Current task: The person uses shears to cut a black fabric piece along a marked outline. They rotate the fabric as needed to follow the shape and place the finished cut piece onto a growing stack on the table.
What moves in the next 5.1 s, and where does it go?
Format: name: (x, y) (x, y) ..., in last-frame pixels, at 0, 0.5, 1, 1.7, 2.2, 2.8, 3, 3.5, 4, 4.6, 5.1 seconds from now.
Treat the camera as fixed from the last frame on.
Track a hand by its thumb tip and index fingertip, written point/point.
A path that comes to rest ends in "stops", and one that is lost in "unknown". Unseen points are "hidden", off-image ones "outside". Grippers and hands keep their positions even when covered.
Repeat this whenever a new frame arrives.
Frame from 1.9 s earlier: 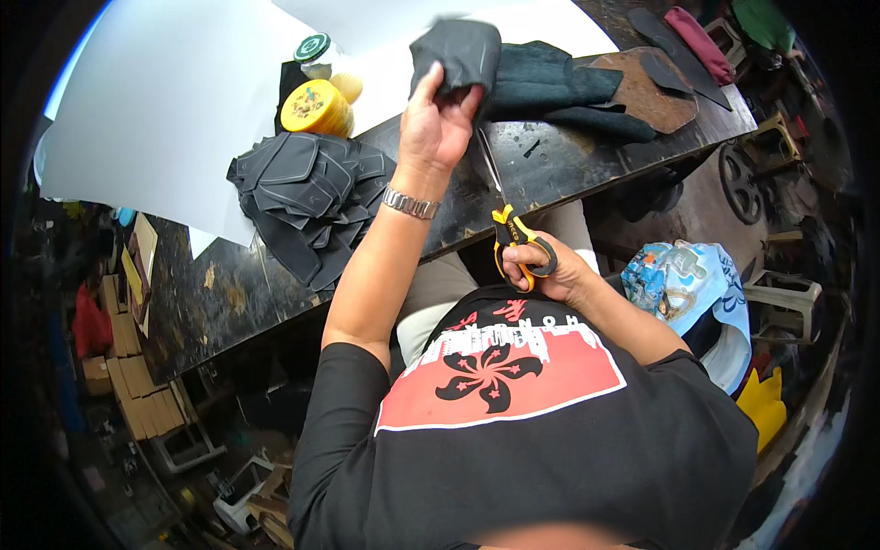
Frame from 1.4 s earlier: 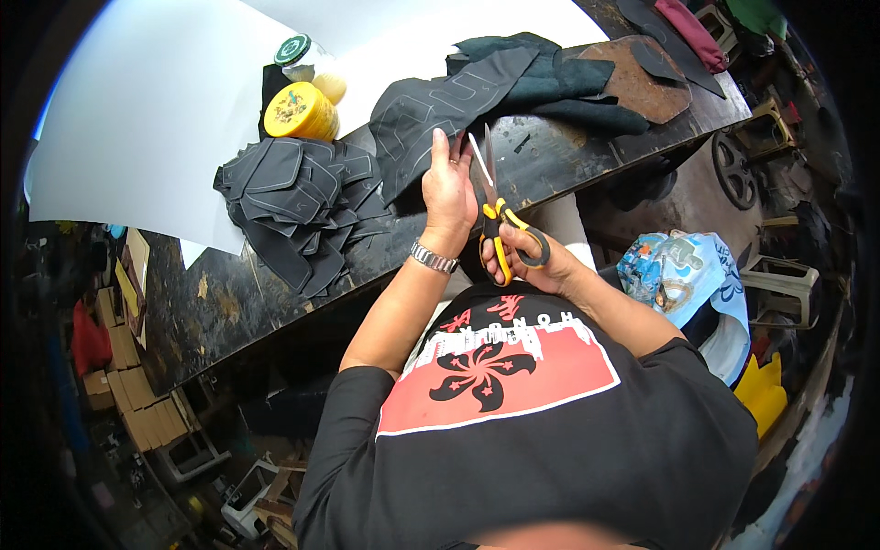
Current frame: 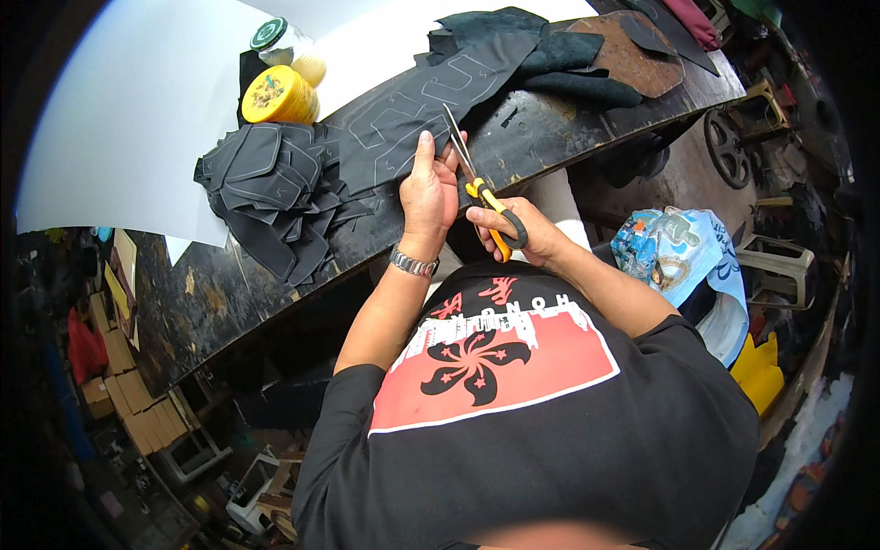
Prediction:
black fabric sheet with marked outlines: (424, 104) (421, 106) (422, 108) (424, 108) (417, 114) (418, 116) (418, 115) (408, 118) (361, 99) (370, 107) (377, 117)
left hand: (421, 136)/(442, 130) (424, 136)/(448, 131) (425, 136)/(450, 130) (414, 138)/(436, 125) (413, 142)/(439, 131) (415, 143)/(440, 134) (416, 143)/(441, 132) (404, 137)/(427, 128) (375, 123)/(394, 112) (415, 133)/(381, 86) (422, 144)/(392, 94)
right hand: (468, 209)/(486, 232) (465, 217)/(487, 234) (466, 221)/(488, 240) (493, 200)/(503, 232) (468, 215)/(484, 242) (461, 222)/(480, 246) (459, 221)/(480, 247) (487, 204)/(498, 235) (492, 221)/(512, 236) (486, 222)/(502, 231) (484, 218)/(496, 231)

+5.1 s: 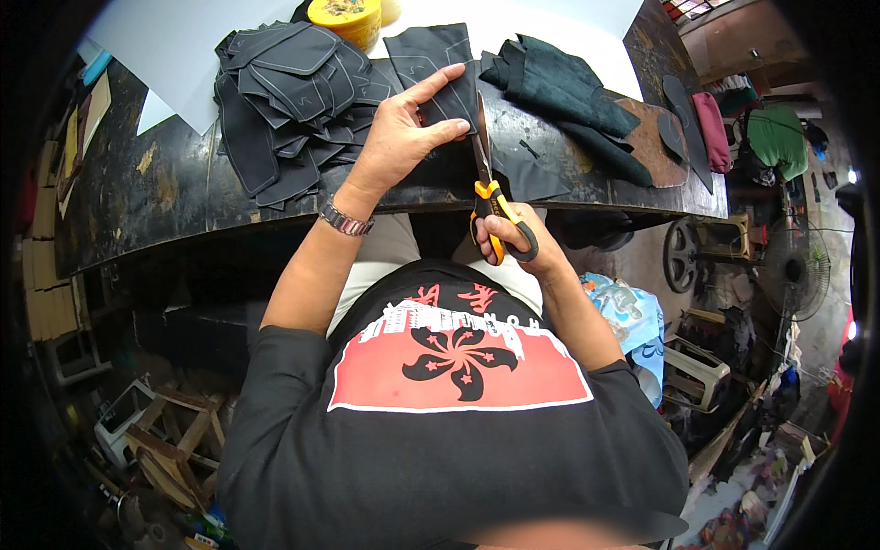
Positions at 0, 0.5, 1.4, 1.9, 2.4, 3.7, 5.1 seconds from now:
black fabric sheet with marked outlines: (440, 82) (436, 86) (447, 92) (451, 100) (460, 101) (468, 114) (466, 119)
left hand: (467, 127)/(463, 71) (462, 129)/(460, 75) (465, 134)/(460, 71) (465, 140)/(465, 72) (469, 139)/(458, 71) (467, 136)/(459, 75) (419, 108)/(419, 96)

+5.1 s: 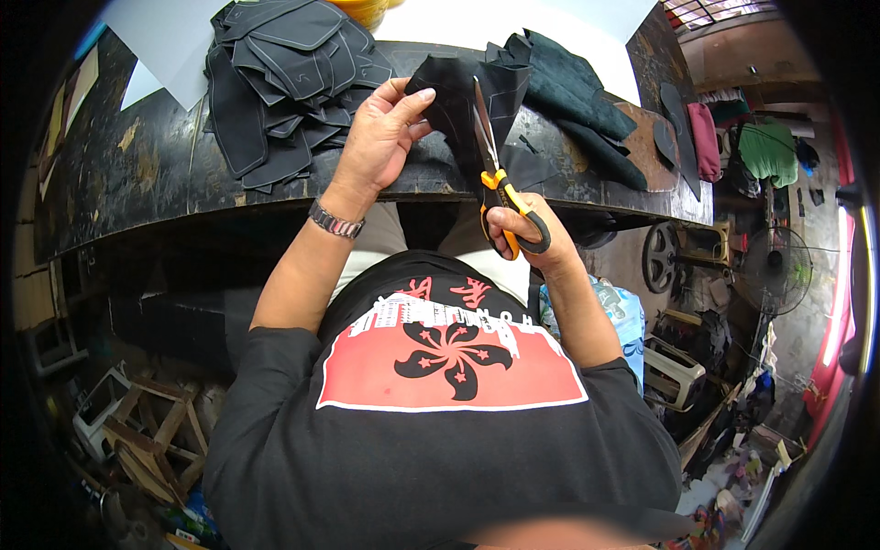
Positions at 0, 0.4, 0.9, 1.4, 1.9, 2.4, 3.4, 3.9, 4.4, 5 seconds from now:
yellow and black shears: (495, 179) (499, 179) (507, 158) (512, 150) (509, 149) (508, 145) (502, 148) stops
black fabric sheet with marked outlines: (470, 110) (469, 112) (468, 96) (460, 88) (457, 89) (470, 88) (474, 101) (479, 105) (475, 107) (473, 111)
left hand: (423, 95)/(423, 82) (435, 94)/(425, 64) (448, 78)/(442, 39) (436, 68)/(435, 49) (434, 55)/(440, 52) (442, 67)/(433, 29) (448, 91)/(454, 62) (454, 102)/(459, 69) (456, 105)/(459, 73) (452, 108)/(457, 78)
right hand: (487, 211)/(492, 224) (500, 214)/(501, 226) (505, 199)/(508, 205) (513, 192)/(520, 194) (510, 185)/(528, 196) (506, 179)/(521, 197) (496, 183)/(512, 197) (494, 170)/(503, 188) (495, 176)/(511, 191) (494, 176)/(518, 195)

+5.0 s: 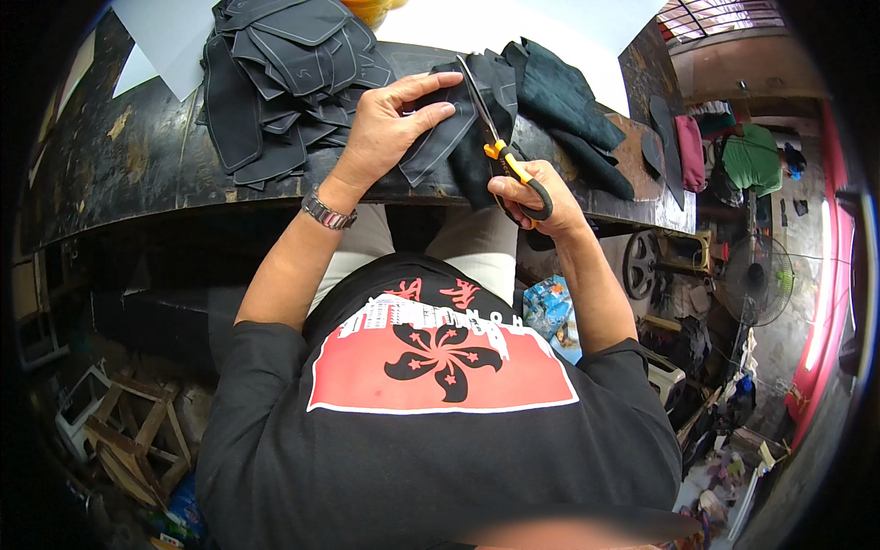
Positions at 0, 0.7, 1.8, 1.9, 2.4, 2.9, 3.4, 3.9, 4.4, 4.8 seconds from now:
yellow and black shears: (496, 148) (567, 115) (481, 204) (482, 207) (477, 200) (475, 203) (472, 190) (471, 199) stops
left hand: (451, 112)/(457, 83) (474, 155)/(478, 78) (454, 127)/(453, 77) (456, 128)/(454, 77) (457, 132)/(459, 80) (452, 126)/(455, 77) (457, 144)/(463, 82) (454, 139)/(457, 81) (455, 139)/(459, 82) (451, 135)/(451, 81)
right hand: (488, 181)/(510, 201) (516, 135)/(522, 128) (475, 239)/(468, 250) (476, 243)/(473, 248) (471, 235)/(473, 244) (461, 239)/(472, 249) (466, 221)/(473, 236) (458, 231)/(475, 248) (462, 219)/(470, 237) (454, 226)/(465, 244)

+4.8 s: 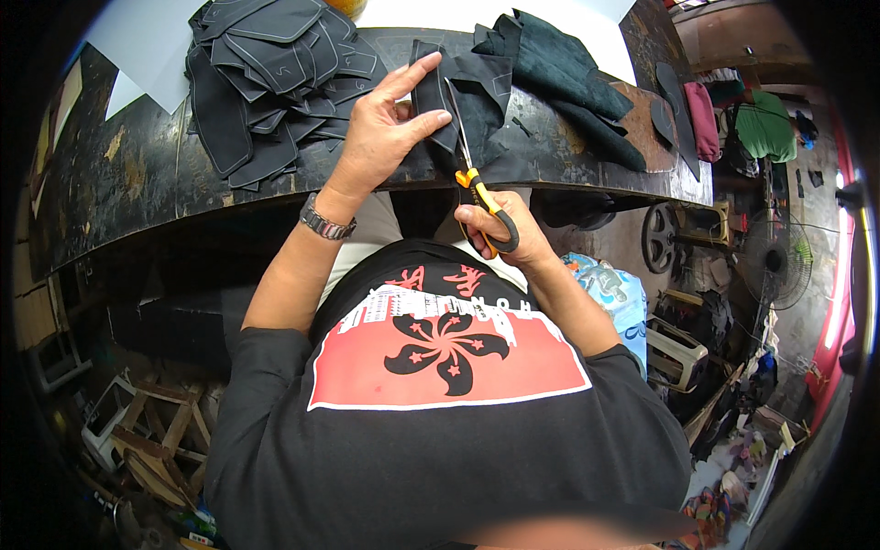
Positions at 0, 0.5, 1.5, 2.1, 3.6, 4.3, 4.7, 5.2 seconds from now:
yellow and black shears: (467, 176) (470, 167) (470, 174) (470, 177) (514, 173) (515, 180) (512, 180) (502, 181)
black fabric sheet with marked outlines: (477, 94) (478, 92) (478, 90) (478, 90) (466, 87) (460, 110) (452, 71) (450, 137)
small black cut fabric piece: (432, 99) (437, 112) (444, 118) (445, 119) (266, 2) stops
left hand: (444, 116)/(439, 60) (441, 118)/(435, 58) (444, 127)/(430, 72) (445, 127)/(427, 74) (474, 153)/(471, 106) (490, 80)/(487, 60) (441, 26)/(427, 7) (416, 166)/(412, 93)
right hand: (456, 209)/(470, 227) (462, 195)/(471, 217) (448, 193)/(468, 215) (442, 183)/(462, 208) (502, 189)/(488, 216) (498, 202)/(490, 220) (496, 205)/(487, 221) (488, 204)/(480, 225)

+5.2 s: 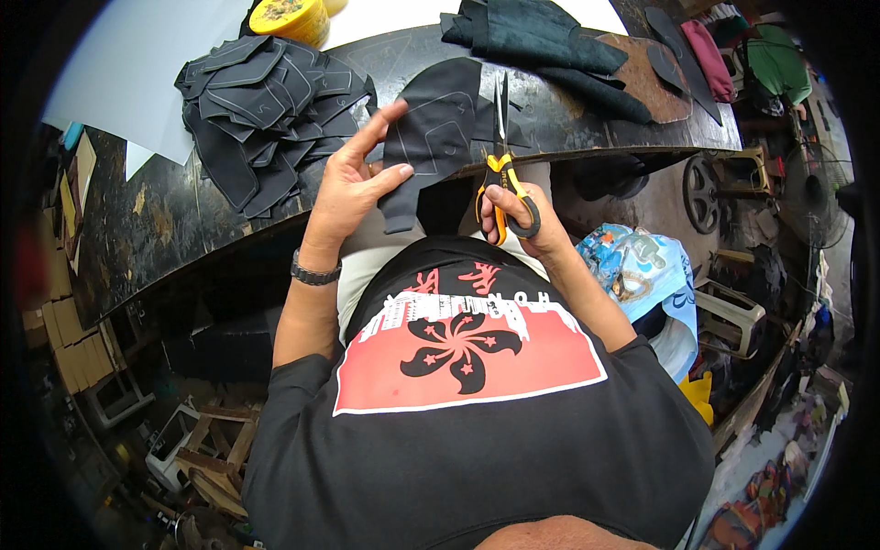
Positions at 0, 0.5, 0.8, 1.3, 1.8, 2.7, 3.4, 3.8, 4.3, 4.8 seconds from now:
yellow and black shears: (500, 162) (471, 193) (471, 191) (467, 210) (492, 222) (522, 221) (538, 223) stops
black fabric sheet with marked outlines: (433, 131) (373, 106) (383, 120) (391, 126) (411, 143) (445, 134) (482, 147) stops
left hand: (407, 166)/(386, 98) (324, 159)/(319, 132) (320, 179)/(320, 152) (341, 176)/(319, 136) (376, 185)/(376, 146) (418, 166)/(420, 129) (473, 160)/(466, 101) unknown
right hand: (490, 188)/(488, 211) (473, 218)/(479, 237) (479, 217)/(485, 237) (478, 241)/(487, 246) (507, 248)/(516, 254) (521, 256)/(530, 260) stops

